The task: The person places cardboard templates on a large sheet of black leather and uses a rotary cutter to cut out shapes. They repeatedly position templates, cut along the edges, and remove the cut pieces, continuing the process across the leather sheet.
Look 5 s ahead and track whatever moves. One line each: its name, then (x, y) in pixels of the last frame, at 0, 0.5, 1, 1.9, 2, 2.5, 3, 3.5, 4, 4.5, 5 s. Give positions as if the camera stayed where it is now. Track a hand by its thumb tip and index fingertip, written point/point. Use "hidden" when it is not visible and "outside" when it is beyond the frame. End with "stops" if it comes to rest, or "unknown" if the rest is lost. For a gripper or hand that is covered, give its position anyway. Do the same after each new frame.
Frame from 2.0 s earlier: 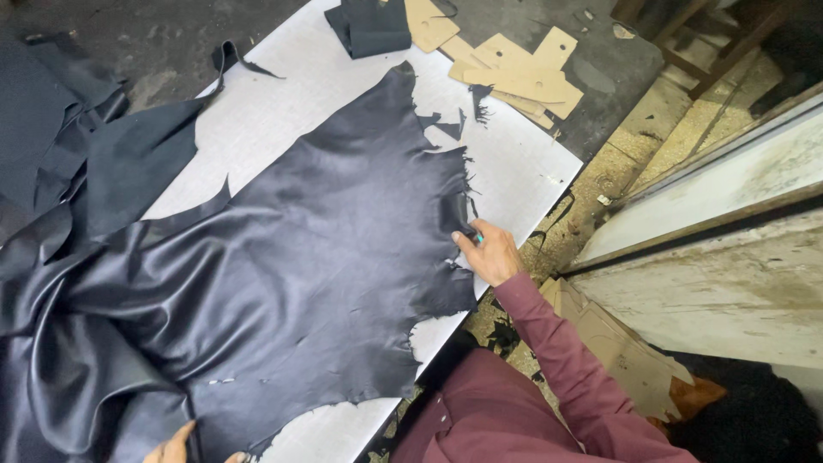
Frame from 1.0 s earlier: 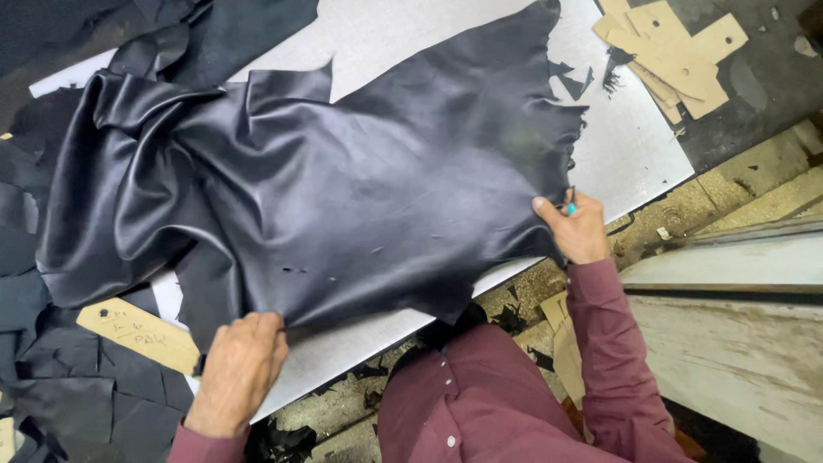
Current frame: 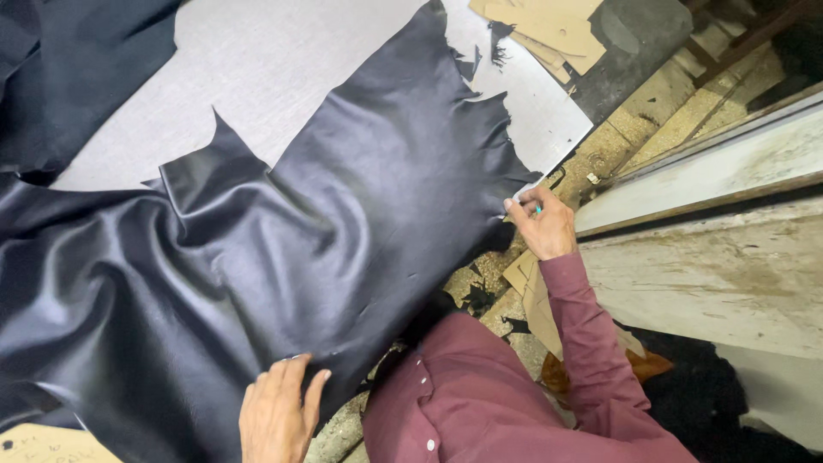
large black leather sheet: (257, 277) (268, 231) (266, 261) (281, 272) (276, 271) (251, 321) stops
long notched cardboard template: outside outside outside outside outside outside outside outside (381, 171) (367, 147) (366, 140)
teal-handled cutter knife: (534, 210) (509, 122) (444, 74) (462, 111) (464, 109) (510, 99) outside outside (476, 93) (489, 73) (479, 84)
fringed black leather scrap: (499, 39) (499, 39) (499, 39) (499, 39) (499, 39) (499, 39) (499, 39) (499, 39) (499, 39) (496, 44) (503, 73)
left hand: (325, 377)/(305, 355) (397, 202)/(336, 165) (403, 147)/(342, 114) (138, 410)/(83, 454) (137, 409)/(119, 434) (242, 313)/(163, 350) (437, 114)/(374, 79) (330, 205)/(260, 185) (319, 233)/(278, 208) (363, 223)/(309, 169) (361, 216)/(309, 162)
right hand: (508, 205)/(522, 201) (491, 122)/(503, 104) (429, 70)/(440, 67) (440, 127)/(454, 115) (440, 126)/(455, 114) (485, 102)/(495, 88) outside outside (451, 106)/(452, 93) (474, 72)/(480, 59) (466, 85)/(476, 80)

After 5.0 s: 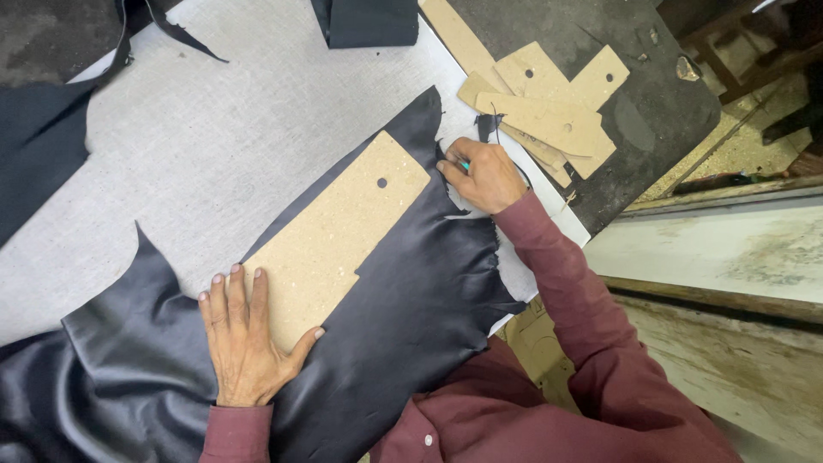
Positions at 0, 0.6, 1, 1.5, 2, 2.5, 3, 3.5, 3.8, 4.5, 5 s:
long notched cardboard template: (328, 238) (334, 241) (317, 259) (330, 249) (328, 256) (259, 291) (244, 268) (219, 304) (211, 354) (274, 287) (275, 273)
teal-handled cutter knife: (463, 166) (472, 179) (491, 180) (445, 188) (478, 176) (242, 283) (214, 262) (170, 320) (231, 279) (454, 208) (349, 179)
left hand: (321, 333)/(258, 276) (328, 335)/(260, 276) (269, 348)/(204, 317) (304, 351)/(246, 306) (296, 349)/(236, 310) (355, 339)/(277, 298) (316, 307)/(269, 296) (299, 329)/(264, 308) (296, 366)/(245, 344) (322, 320)/(282, 290) (353, 236)/(349, 192)
right hand: (447, 168)/(459, 160) (455, 181)/(463, 173) (466, 173)/(470, 158) (429, 184)/(424, 163) (471, 189)/(471, 154) (269, 284)/(237, 278) (192, 326)/(146, 325) (222, 308)/(165, 316) (283, 273)/(227, 281) (443, 207)/(439, 192) (364, 198)/(350, 172)

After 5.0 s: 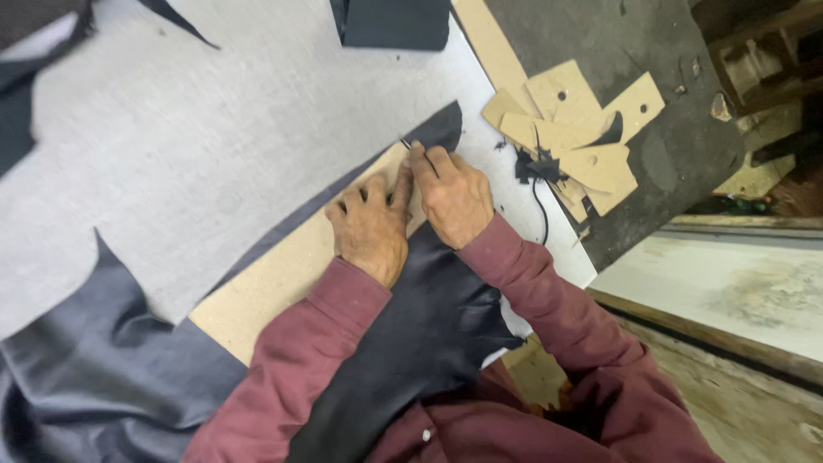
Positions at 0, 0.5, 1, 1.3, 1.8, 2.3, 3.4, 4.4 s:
long notched cardboard template: (312, 251) (314, 251) (329, 271) (324, 258) (337, 249) (335, 248) (314, 250) (320, 254)
teal-handled cutter knife: (411, 148) (519, 269) (537, 325) (259, 393) (268, 394) (275, 394) (414, 242) (391, 407)
left hand: (398, 211)/(402, 160) (406, 216)/(402, 161) (311, 297)/(326, 250) (255, 281)/(311, 245) (266, 277)/(327, 224) (264, 291)/(321, 223) (242, 289)/(300, 247) (245, 306)/(287, 254)
right hand: (426, 173)/(415, 141) (534, 286)/(521, 260) (530, 336)/(536, 315) (281, 404)/(267, 386) (212, 369)/(195, 355) (300, 425)/(275, 398) (369, 300)/(350, 289) (372, 404)/(363, 382)

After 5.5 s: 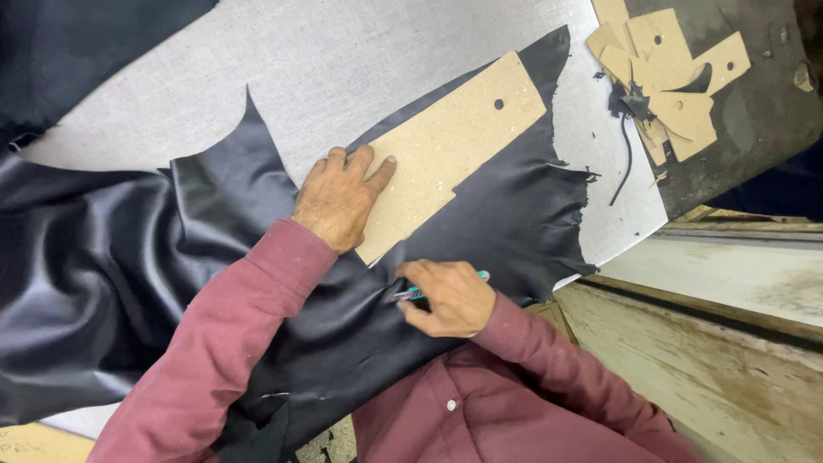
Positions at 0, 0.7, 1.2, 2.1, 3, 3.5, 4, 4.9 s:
long notched cardboard template: (435, 154) (428, 149) (429, 148) (431, 147) (433, 142) (437, 125) (439, 113) (401, 149)
teal-handled cutter knife: (418, 292) (453, 198) (455, 193) (450, 195) (539, 189) (635, 247) (637, 247) (546, 288)
left hand: (353, 207)/(389, 158) (373, 235)/(385, 154) (372, 248)/(383, 155) (371, 249)/(386, 154) (377, 249)/(395, 146) (382, 243)/(408, 134) (382, 238)/(411, 127) (524, 319)/(524, 316)
right hand: (409, 301)/(404, 271) (428, 232)/(405, 222) (432, 229)/(408, 221) (416, 236)/(395, 223) (545, 197)/(545, 179) (633, 245)/(619, 252) (635, 236)/(624, 260) (549, 276)/(527, 250)

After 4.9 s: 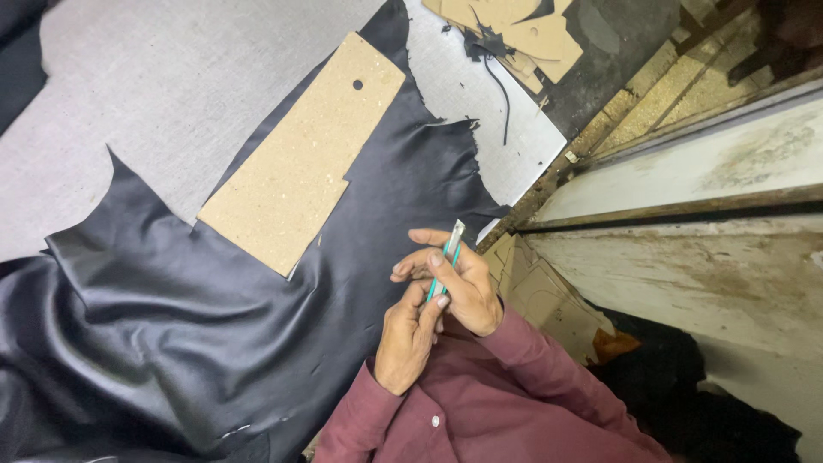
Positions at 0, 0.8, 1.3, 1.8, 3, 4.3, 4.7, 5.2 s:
long notched cardboard template: (302, 154) (302, 154) (302, 154) (302, 154) (302, 154) (195, 169) (244, 172) (250, 170)
teal-handled cutter knife: (446, 261) (426, 240) (447, 220) (364, 172) (317, 150) (339, 205) (326, 214) (329, 218)
long thin black leather strip: hidden hidden (221, 169) (236, 127) (95, 114) stops
left hand: (440, 298)/(444, 294) (427, 278)/(436, 271) (379, 278)/(371, 262) (214, 146)/(195, 131) (109, 178)/(101, 163) (275, 243)/(251, 215) (305, 239)/(285, 186) (306, 236)/(285, 182)
right hand: (435, 251)/(413, 234) (428, 242)/(407, 235) (444, 219)/(427, 212) (354, 182)/(349, 159) (305, 156)/(310, 125) (337, 208)/(323, 188) (344, 228)/(324, 209) (362, 242)/(328, 214)

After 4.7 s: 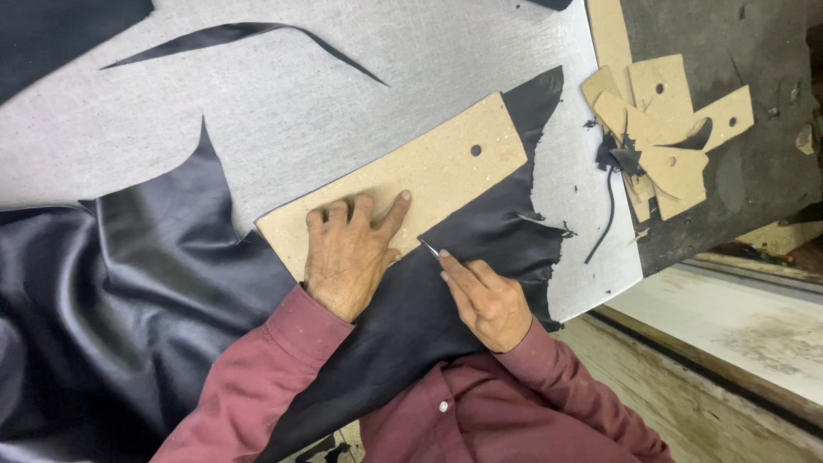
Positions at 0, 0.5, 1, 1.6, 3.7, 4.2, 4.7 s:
large black leather sheet: (244, 328) (244, 328) (244, 328) (244, 328) (244, 328) (244, 328) (225, 318)
long notched cardboard template: (396, 197) (395, 194) (396, 191) (392, 193) (363, 140) (408, 14) (408, 14)
teal-handled cutter knife: (437, 255) (433, 253) (470, 218) (444, 224) (427, 86) (489, 88) (524, 186)
left hand: (394, 256)/(404, 196) (397, 254)/(405, 192) (397, 254)/(408, 191) (396, 254)/(414, 187) (278, 285)/(218, 247) (233, 333)/(163, 321) (25, 356)/outside
right hand: (447, 277)/(441, 252) (453, 292)/(436, 252) (491, 238)/(480, 218) (464, 230)/(444, 217) (417, 107)/(429, 61) (486, 86)/(479, 48) (504, 186)/(520, 175)

